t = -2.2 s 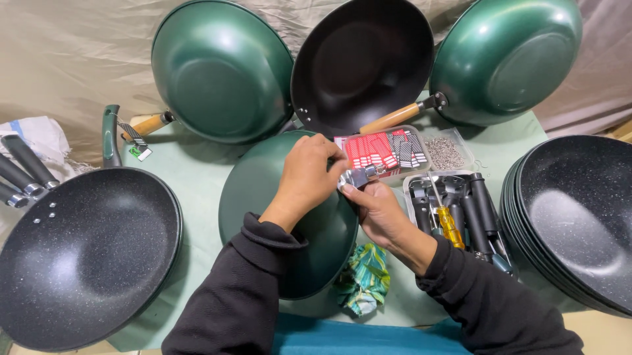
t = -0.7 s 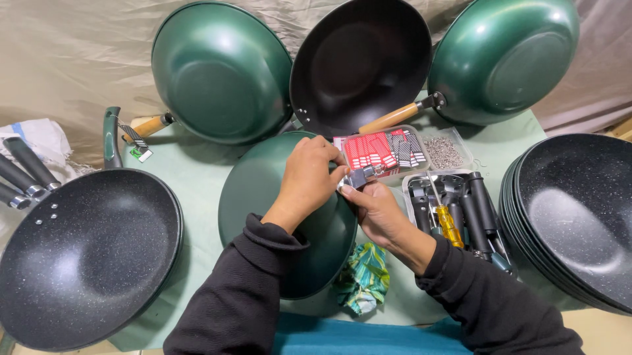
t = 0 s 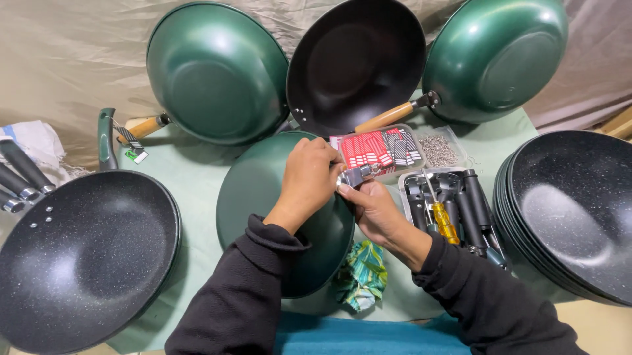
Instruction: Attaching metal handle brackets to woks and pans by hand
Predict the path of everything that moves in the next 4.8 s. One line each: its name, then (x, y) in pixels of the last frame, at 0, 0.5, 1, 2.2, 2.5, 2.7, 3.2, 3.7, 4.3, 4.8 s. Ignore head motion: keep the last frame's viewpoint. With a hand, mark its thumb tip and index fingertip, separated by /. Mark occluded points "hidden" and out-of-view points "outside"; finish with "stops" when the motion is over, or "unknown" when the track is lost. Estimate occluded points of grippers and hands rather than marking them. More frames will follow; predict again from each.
green wok with black speckled interior: (285, 214) (279, 211) (242, 208) (285, 206) (284, 208) (284, 208) (287, 209) (292, 207) (297, 207) (298, 207)
metal handle bracket: (354, 177) (342, 162) (268, 151) (191, 210) (189, 211) (190, 209) (195, 212) (198, 211) (204, 212) (204, 212)
left hand: (342, 167)/(339, 167) (317, 173)/(320, 173) (256, 170)/(249, 168) (213, 214)/(214, 219) (207, 214)/(209, 222) (208, 215)/(209, 221) (212, 216)/(212, 218) (210, 213)/(216, 215) (214, 216)/(219, 218) (215, 215)/(221, 217)
right hand: (335, 177)/(334, 173) (339, 171)/(339, 167) (255, 223)/(258, 169) (215, 269)/(209, 220) (286, 200)/(277, 194) (365, 173)/(365, 170) (385, 197)/(383, 198) (383, 194)/(384, 198) (388, 163)/(390, 160) (239, 203)/(236, 197)

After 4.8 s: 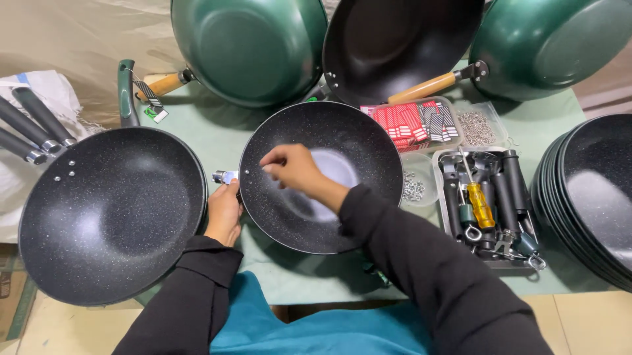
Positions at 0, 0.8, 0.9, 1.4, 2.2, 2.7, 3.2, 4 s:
small silver screw: (262, 168) (251, 180) stops
right hand: (265, 169)/(262, 162) (253, 181)/(250, 178) (253, 180)/(249, 177) (251, 181)/(250, 178) (249, 186)/(256, 191) (266, 190)/(254, 179) (351, 136)/(350, 133) (409, 170)/(409, 172)

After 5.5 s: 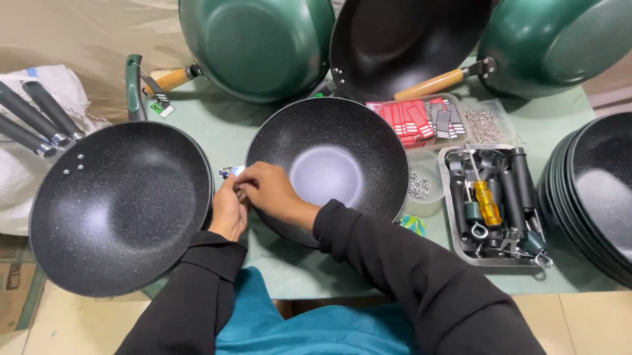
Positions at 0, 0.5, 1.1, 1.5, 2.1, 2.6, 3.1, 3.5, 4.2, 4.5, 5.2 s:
green wok with black speckled interior: (327, 173) (329, 173) (329, 173) (328, 173) (326, 173) (327, 173) (327, 168) (318, 160) (323, 165) (342, 167) (346, 167)
metal handle bracket: (232, 172) (230, 174) (234, 174) (233, 175) (233, 174) (234, 172) (230, 161) (220, 130) (378, 87) (409, 103) (418, 101)
left hand: (236, 173)/(241, 179) (234, 181)/(240, 186) (248, 183)/(251, 180) (254, 183)/(253, 179) (258, 181)/(252, 186) (256, 184)/(253, 186) (248, 179)/(252, 176) (236, 149)/(237, 148) (348, 96)/(347, 97) (372, 103)/(394, 94) (395, 94)/(413, 80)
right hand: (240, 187)/(235, 182) (238, 192)/(242, 193) (277, 180)/(262, 175) (264, 184)/(256, 177) (248, 221)/(258, 177) (247, 220)/(261, 176) (252, 191)/(257, 171) (250, 188)/(248, 144) (359, 140)/(354, 121) (396, 143)/(391, 123) (400, 151)/(392, 128)

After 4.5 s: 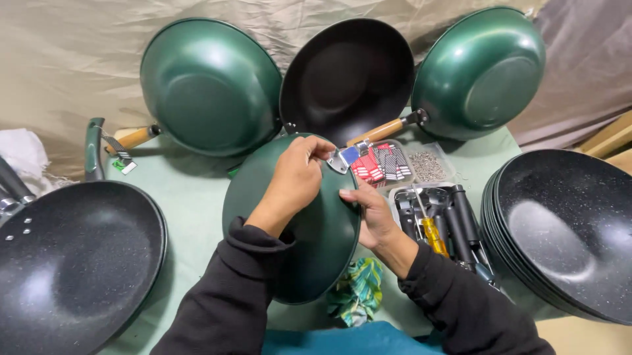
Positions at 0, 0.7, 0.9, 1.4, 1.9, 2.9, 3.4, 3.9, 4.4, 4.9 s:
green wok with black speckled interior: (291, 218) (294, 218) (294, 218) (293, 219) (291, 220) (290, 226) (289, 227) stops
metal handle bracket: (347, 157) (351, 156) (351, 157) (351, 157) (351, 157) (354, 171) (353, 171) stops
left hand: (314, 159)/(332, 150) (331, 150)/(344, 140) (335, 152)/(345, 145) (338, 156)/(343, 154) (335, 159)/(340, 165) (339, 174)/(346, 170) (338, 174)/(342, 170) (335, 176)/(335, 171) (334, 176)/(330, 178) (329, 176)/(329, 177)
right hand: (339, 193)/(334, 174) (344, 200)/(336, 179) (344, 199)/(335, 179) (342, 200)/(335, 182) (341, 201)/(334, 183) (345, 191)/(340, 189) (341, 189)/(336, 187) (341, 191)/(335, 190) (342, 194)/(337, 192) (342, 196)/(339, 195)

